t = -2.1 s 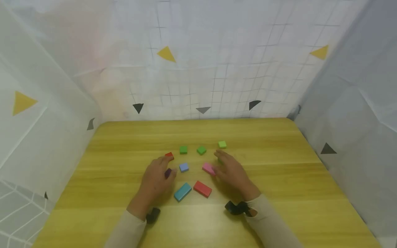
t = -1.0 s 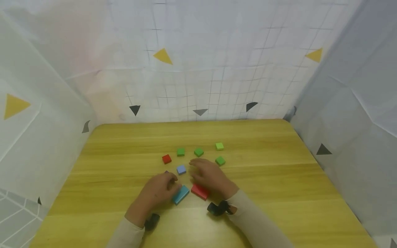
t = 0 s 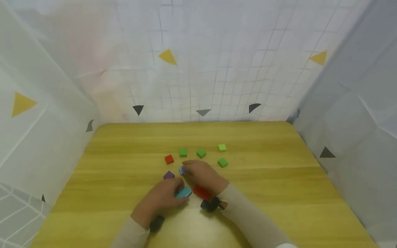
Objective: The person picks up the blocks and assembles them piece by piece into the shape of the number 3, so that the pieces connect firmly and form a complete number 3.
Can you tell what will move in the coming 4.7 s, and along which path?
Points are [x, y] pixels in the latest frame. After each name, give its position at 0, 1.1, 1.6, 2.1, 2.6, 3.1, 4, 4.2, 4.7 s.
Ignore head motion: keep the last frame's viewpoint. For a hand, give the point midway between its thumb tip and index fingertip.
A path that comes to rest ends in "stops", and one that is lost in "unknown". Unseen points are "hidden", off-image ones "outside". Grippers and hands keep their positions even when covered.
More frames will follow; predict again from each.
teal rectangular block: [184, 193] [183, 190] [182, 187] [184, 183] [185, 182] [186, 181] [188, 180] stops
light blue square block: [182, 171] [189, 172] [192, 171] [193, 172] [195, 174] [195, 176] stops
left hand: [190, 194] [188, 192] [188, 188] [189, 184] [189, 183] [189, 183] [190, 181] stops
right hand: [187, 171] [193, 174] [196, 173] [198, 174] [199, 176] [199, 180] stops

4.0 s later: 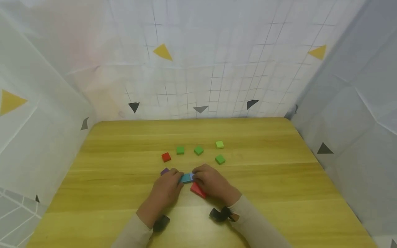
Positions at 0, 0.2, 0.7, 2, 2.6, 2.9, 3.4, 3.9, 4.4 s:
right hand: [197, 179] [197, 179] [199, 179] [199, 178] [199, 178] [199, 177] [199, 177] [200, 175] [213, 163]

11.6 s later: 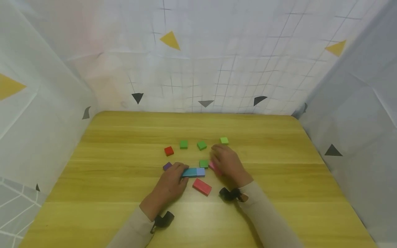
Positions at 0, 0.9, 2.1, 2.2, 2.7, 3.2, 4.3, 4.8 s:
lime square block: [224, 141] hidden [228, 143] [229, 144] [231, 149] [231, 155] [232, 168] [231, 173]
right hand: [216, 152] [222, 142] [234, 145] [235, 145] [238, 151] [238, 157] [238, 170] [238, 176]

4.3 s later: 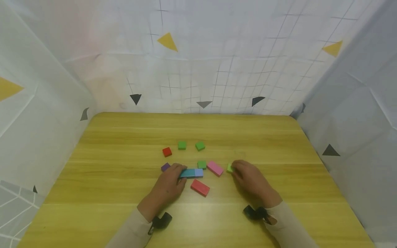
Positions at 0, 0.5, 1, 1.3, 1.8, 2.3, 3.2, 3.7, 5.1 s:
lime square block: [230, 168] [228, 174] [226, 179] [223, 180] [216, 182] [210, 182] [203, 181] stops
right hand: [236, 171] [236, 176] [232, 181] [229, 183] [222, 185] [216, 184] [209, 186] [208, 185] [209, 179]

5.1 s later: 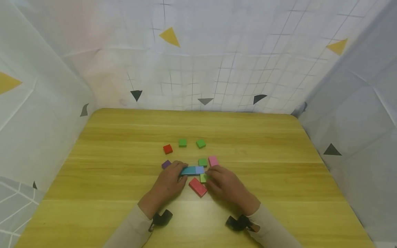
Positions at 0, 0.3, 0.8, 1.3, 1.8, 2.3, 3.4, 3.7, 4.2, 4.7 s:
green square block: [201, 143] [201, 143] [201, 143] [201, 143] [201, 143] [201, 143] [200, 143] [201, 143] [204, 147] [208, 149]
right hand: [210, 178] [212, 173] [212, 163] [210, 156] [209, 151] [209, 148] [205, 144] [205, 144] [209, 148] [213, 151]

